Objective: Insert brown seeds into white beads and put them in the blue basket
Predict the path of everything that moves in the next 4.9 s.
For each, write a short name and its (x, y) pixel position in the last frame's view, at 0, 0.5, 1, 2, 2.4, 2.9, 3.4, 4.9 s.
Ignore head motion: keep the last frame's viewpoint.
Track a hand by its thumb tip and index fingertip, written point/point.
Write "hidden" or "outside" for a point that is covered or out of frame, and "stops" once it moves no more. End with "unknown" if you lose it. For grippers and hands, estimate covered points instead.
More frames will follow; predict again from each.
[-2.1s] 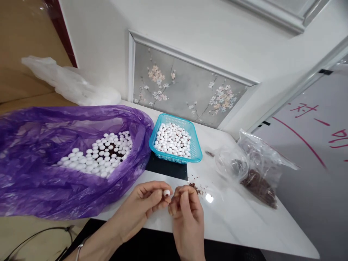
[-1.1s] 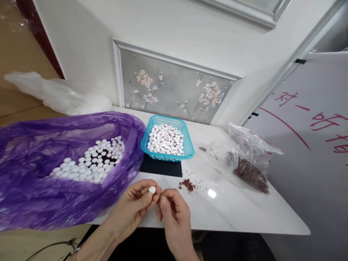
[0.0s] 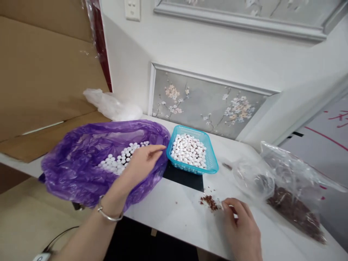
white bead: hidden hidden (176, 186) (183, 193) (184, 193) (184, 195) (185, 197) (181, 189)
left hand: (162, 152)/(167, 147) (137, 157)/(141, 156) (176, 186)/(177, 182) (185, 197)/(185, 192) (187, 197)/(186, 193) (186, 198)/(186, 196) (187, 201)/(187, 199) (186, 192)/(183, 188)
right hand: (226, 204)/(223, 204) (207, 200)/(206, 197) (195, 200)/(191, 200) (192, 200)/(190, 205) (189, 198)/(190, 200) (188, 198)/(189, 202) (189, 199)/(190, 201) (241, 208)/(237, 203)

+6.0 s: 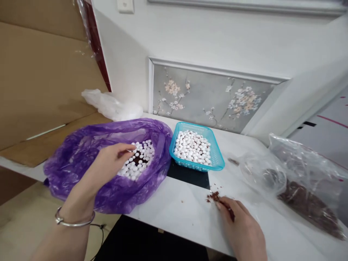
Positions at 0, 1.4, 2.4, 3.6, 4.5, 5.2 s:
white bead: hidden (190, 192) (189, 198) (193, 198) (193, 159) hidden
left hand: (135, 152)/(138, 148) (192, 190)/(194, 191) (190, 194)/(192, 197) (195, 198)/(193, 200) (198, 162)/(195, 156) (146, 153)/(151, 153)
right hand: (221, 202)/(220, 202) (223, 202)/(215, 202) (198, 202)/(196, 209) (198, 198)/(200, 198) (234, 199)/(229, 198) (228, 199)/(226, 203)

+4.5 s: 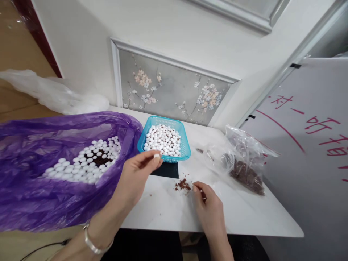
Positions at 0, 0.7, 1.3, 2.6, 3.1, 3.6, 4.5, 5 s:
brown seed: hidden hidden hidden (156, 196) (156, 194) (155, 193) (148, 186) hidden
left hand: (160, 158)/(159, 152) (103, 155)/(111, 154) (93, 178)/(104, 175) (152, 185)/(153, 190) (153, 187)/(155, 193) (153, 188)/(154, 194) (151, 184)/(153, 183) (156, 192)/(153, 186)
right hand: (196, 187)/(193, 186) (190, 187)/(189, 191) (188, 188)/(187, 187) (161, 195)/(157, 201) (162, 193)/(158, 201) (162, 194)/(156, 202) (175, 195)/(172, 188) (168, 204)/(161, 201)

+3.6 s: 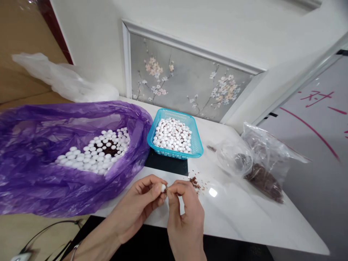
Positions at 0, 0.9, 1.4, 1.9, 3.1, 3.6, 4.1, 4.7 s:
white bead: (163, 188) (161, 180) (162, 185) hidden hidden hidden hidden hidden
brown seed: (166, 190) (159, 182) hidden hidden hidden hidden hidden hidden
brown seed: hidden hidden hidden hidden hidden (183, 184) (168, 190) (166, 188)
left hand: (164, 185)/(165, 191) (162, 180)/(164, 178) (167, 189)/(164, 182) (178, 140)/(174, 125) (106, 164)/(116, 162) (160, 189)/(162, 186) (161, 179)/(165, 189) (162, 181)/(163, 193)
right hand: (173, 191)/(168, 200) (186, 193)/(183, 186) (178, 201)/(171, 198) (210, 187)/(205, 183) (195, 188)/(190, 187) (188, 187)/(185, 187) (170, 192)/(170, 195) (167, 191)/(166, 200)

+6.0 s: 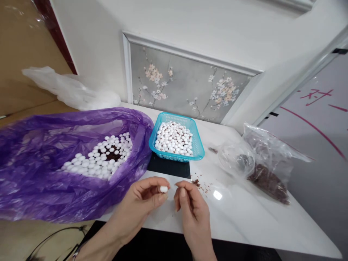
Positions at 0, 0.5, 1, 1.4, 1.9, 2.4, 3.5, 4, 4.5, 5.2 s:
brown seed: hidden hidden hidden hidden hidden hidden (183, 193) (177, 196) (170, 191) (168, 191)
left hand: (169, 195)/(168, 188) (169, 196)/(167, 195) (164, 197)/(168, 191) (169, 187)/(169, 186) (174, 138)/(166, 122) (116, 150)/(123, 143) (163, 185)/(164, 180) (165, 183)/(168, 184) (166, 184)/(167, 194) (166, 187)/(168, 196)
right hand: (182, 189)/(175, 187) (176, 194)/(169, 191) (175, 195)/(169, 194) (173, 198)/(165, 195) (206, 194)/(201, 192) (205, 194)/(203, 197) (187, 194)/(181, 195) (182, 194)/(178, 203) (175, 191)/(171, 199) (173, 190)/(170, 197)

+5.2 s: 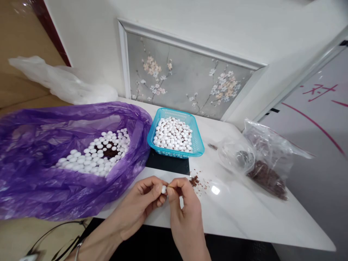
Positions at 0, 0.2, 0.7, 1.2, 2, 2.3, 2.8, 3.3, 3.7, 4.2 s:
left hand: (165, 184)/(167, 193) (165, 185)/(166, 193) (166, 186)/(168, 193) (165, 185)/(166, 181) (175, 146)/(169, 123) (121, 155)/(128, 151) (118, 149)/(119, 147) (166, 183)/(169, 180) (164, 184)/(166, 181) (162, 185)/(164, 181)
right hand: (172, 188)/(169, 194) (172, 187)/(170, 190) (169, 187)/(169, 186) (183, 191)/(178, 188) (170, 200)/(168, 198) (169, 201)/(166, 200) (206, 192)/(200, 190) (199, 187)/(193, 189) (188, 190)/(186, 196) (174, 194)/(171, 193)

